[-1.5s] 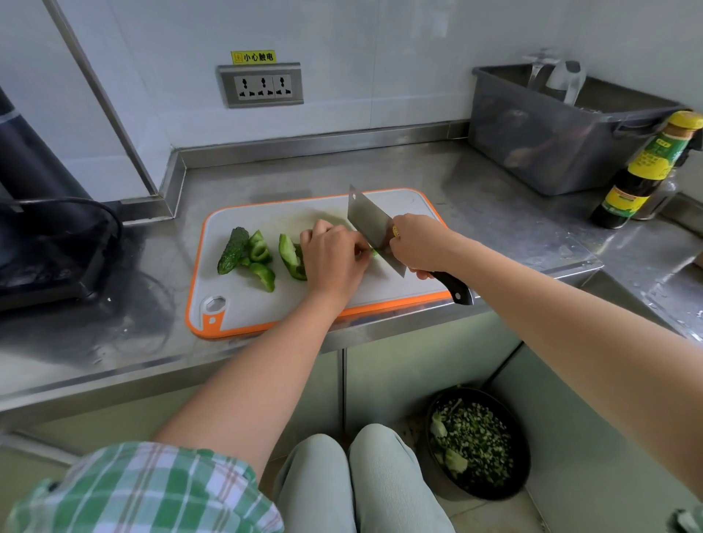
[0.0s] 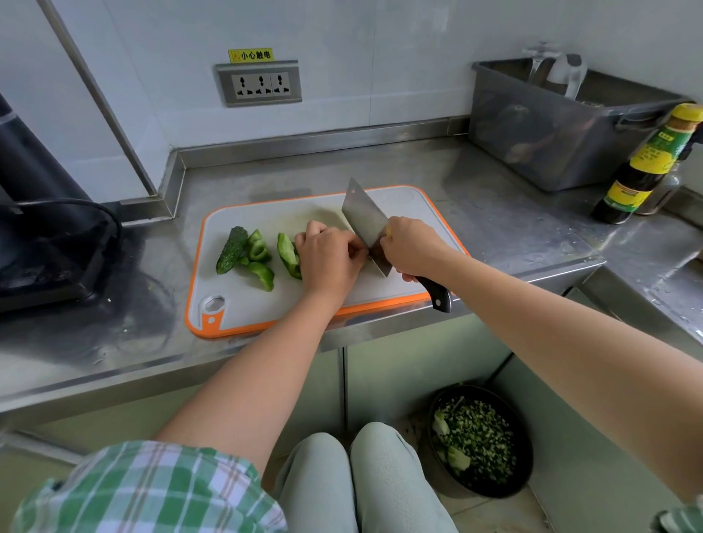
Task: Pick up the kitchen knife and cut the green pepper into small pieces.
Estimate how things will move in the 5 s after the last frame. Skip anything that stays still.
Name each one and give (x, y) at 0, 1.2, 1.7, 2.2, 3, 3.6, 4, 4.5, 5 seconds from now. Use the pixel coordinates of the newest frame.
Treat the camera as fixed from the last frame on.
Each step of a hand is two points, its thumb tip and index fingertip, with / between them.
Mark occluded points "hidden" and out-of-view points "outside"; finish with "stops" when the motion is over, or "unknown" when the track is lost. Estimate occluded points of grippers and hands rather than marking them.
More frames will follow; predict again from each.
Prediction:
kitchen cleaver with black handle: (376, 234) (400, 230) (374, 222) (360, 242) (316, 232) (343, 218) (325, 225) (370, 203) (391, 214)
bunch of thin green pepper strips: (365, 253) hidden (373, 217) (364, 220) (353, 232) (358, 248) stops
left hand: (362, 245)/(359, 247) (345, 240)/(349, 243) (353, 197)/(364, 218) (340, 221)/(343, 228) (293, 196)/(289, 216) (315, 188)/(319, 210) (298, 194)/(300, 217) (344, 185)/(354, 199) (362, 248)/(358, 240)
right hand: (395, 240)/(392, 244) (419, 236)/(416, 237) (396, 241)/(398, 224) (359, 228)/(385, 230) (356, 245)/(362, 249) (377, 220)/(378, 224) (398, 241)/(387, 241) (385, 246)/(391, 209) (410, 222)/(407, 229)

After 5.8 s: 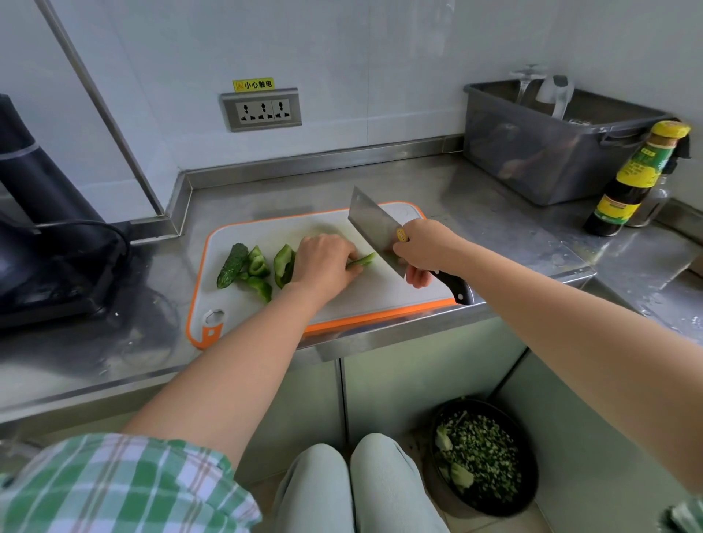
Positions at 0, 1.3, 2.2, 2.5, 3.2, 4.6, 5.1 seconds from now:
kitchen cleaver with black handle: (386, 238) (376, 249) (367, 244) (371, 251) (362, 254) (355, 252) (359, 258)
bunch of thin green pepper strips: (360, 260) (364, 264) (351, 271) (357, 269) (349, 272) stops
left hand: (363, 258)/(357, 253) (355, 266)/(358, 270) (357, 270)/(349, 278) (352, 276)/(352, 275) (349, 281)/(350, 280) (347, 279)/(344, 275) (346, 279)/(341, 278)
right hand: (409, 246)/(411, 264) (391, 254)/(391, 262) (389, 252)/(390, 257) (397, 259)/(398, 270) (386, 264)/(386, 268) (377, 260)/(379, 264) (375, 261)/(376, 269)

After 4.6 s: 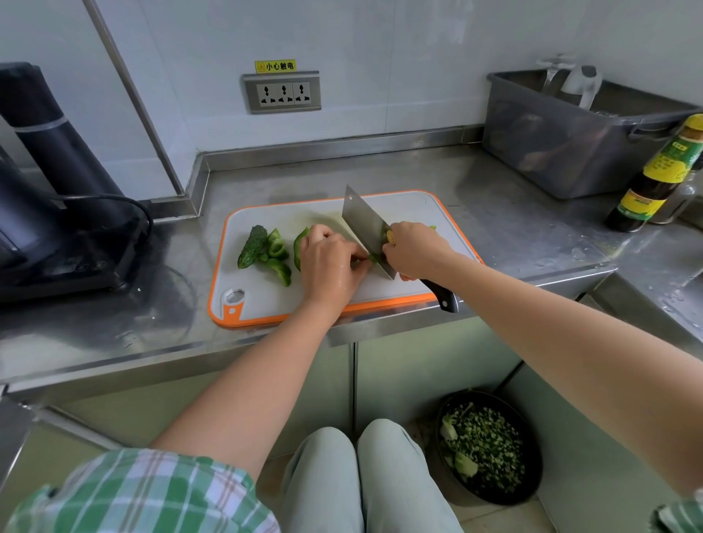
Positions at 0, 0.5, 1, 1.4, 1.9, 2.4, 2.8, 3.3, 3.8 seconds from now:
kitchen cleaver with black handle: (376, 237) (380, 243) (380, 244) (373, 239) (371, 247) (382, 234) (403, 240) (411, 238) (423, 234)
large green pepper piece: (300, 248) (300, 248) (300, 248) (300, 248) (300, 248) (317, 252) (332, 256) (328, 253) (323, 250)
left hand: (366, 265)/(363, 260) (365, 265)/(360, 263) (358, 267)/(360, 265) (359, 265)/(360, 263) (355, 263)/(357, 263) (336, 248)/(335, 236) (328, 244)/(323, 236) (338, 242)/(338, 236) (366, 231)/(370, 232)
right hand: (397, 246)/(399, 251) (395, 247)/(397, 255) (407, 256)/(408, 267) (396, 258)/(393, 256) (398, 260)/(398, 270) (398, 244)/(398, 254) (419, 250)/(421, 261) (426, 247)/(427, 254) (439, 247)/(436, 255)

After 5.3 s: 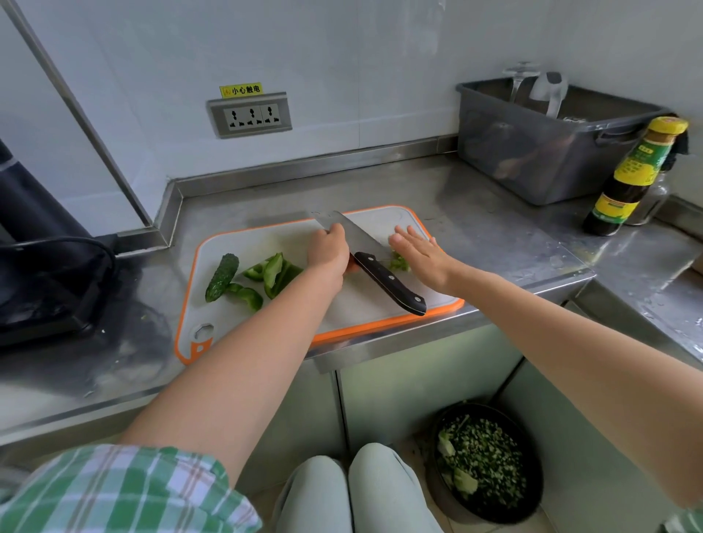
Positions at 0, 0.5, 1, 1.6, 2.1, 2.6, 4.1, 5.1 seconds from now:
kitchen cleaver with black handle: (359, 247) (354, 249) (352, 248) (358, 262) (358, 266) (358, 261) (352, 246) (356, 265)
large green pepper piece: (282, 275) (282, 275) (282, 275) (318, 293) stops
left hand: (332, 230)/(342, 237) (327, 228)/(337, 241) (281, 244)/(287, 245) (318, 272)/(299, 277) (337, 295)/(310, 257) (345, 290)/(326, 265) (341, 295)/(326, 272) (341, 294)/(326, 273)
right hand: (394, 236)/(388, 227) (371, 244)/(370, 229) (372, 259)/(371, 270) (379, 277)/(376, 275) (382, 277)/(381, 285) (380, 260)/(379, 256) (373, 253)/(375, 254) (381, 268)/(380, 273)

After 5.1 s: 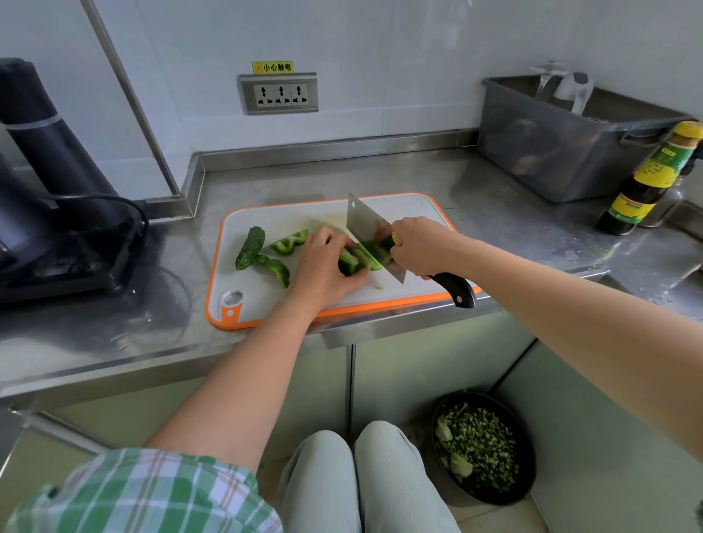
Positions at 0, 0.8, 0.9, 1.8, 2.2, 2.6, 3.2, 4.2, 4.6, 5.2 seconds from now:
kitchen cleaver with black handle: (383, 244) (382, 229) (383, 228) (375, 247) (373, 236) (384, 238) (379, 248) (377, 245) (378, 250) (377, 233)
large green pepper piece: (356, 259) (355, 259) (355, 259) (354, 260) (355, 260) (354, 260) (354, 261) (352, 259) (352, 262) (332, 255)
left hand: (365, 272)/(350, 251) (365, 273)/(349, 253) (364, 273)/(350, 252) (364, 274)/(349, 254) (364, 274)/(349, 252) (363, 273)/(346, 253) (362, 274)/(346, 256) (361, 275)/(346, 255) (362, 276)/(348, 257) (347, 272)/(330, 239)
right hand: (407, 248)/(406, 253) (401, 239)/(402, 239) (403, 233)/(406, 238) (402, 257)/(400, 258) (391, 245)/(392, 243) (408, 243)/(405, 247) (405, 254)/(402, 257) (404, 252)/(401, 257) (403, 256)/(401, 263) (397, 243)/(397, 244)

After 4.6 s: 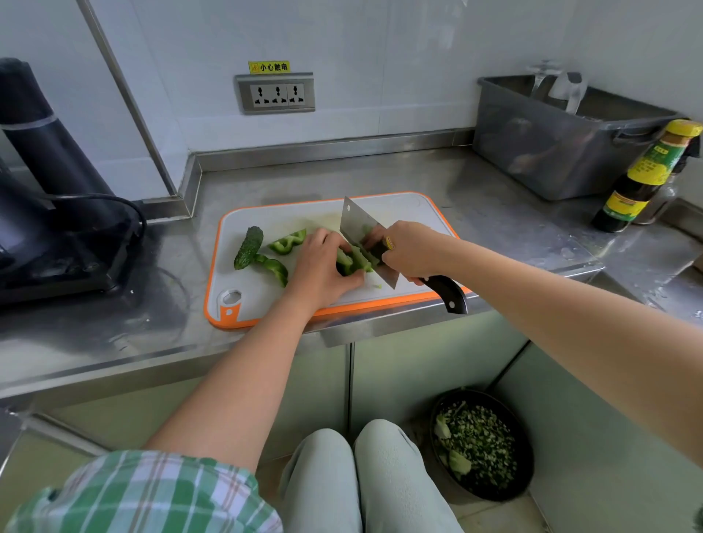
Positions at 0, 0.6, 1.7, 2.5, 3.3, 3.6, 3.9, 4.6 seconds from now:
kitchen cleaver with black handle: (376, 248) (375, 232) (369, 247) (373, 245) (383, 224) (419, 212) (427, 211) (423, 220)
large green pepper piece: (350, 260) (330, 254) (343, 236) (352, 234) (326, 253) (332, 250) (304, 239) (304, 239)
green pepper slices: (370, 247) (370, 247) (370, 247) (370, 247) (370, 247) (370, 247) (380, 247) (377, 229)
left hand: (360, 275)/(346, 256) (345, 271)/(328, 238) (366, 254)/(339, 241) (370, 242)/(341, 210) (328, 259)/(308, 229) (333, 244)/(343, 228) (357, 239)/(386, 226) (364, 227)/(358, 222)
right hand: (401, 254)/(399, 261) (395, 241)/(395, 242) (385, 249)/(389, 254) (391, 247)/(395, 254) (402, 238)/(401, 244) (428, 227)/(425, 234) (434, 224)/(434, 227) (433, 232)/(432, 239)

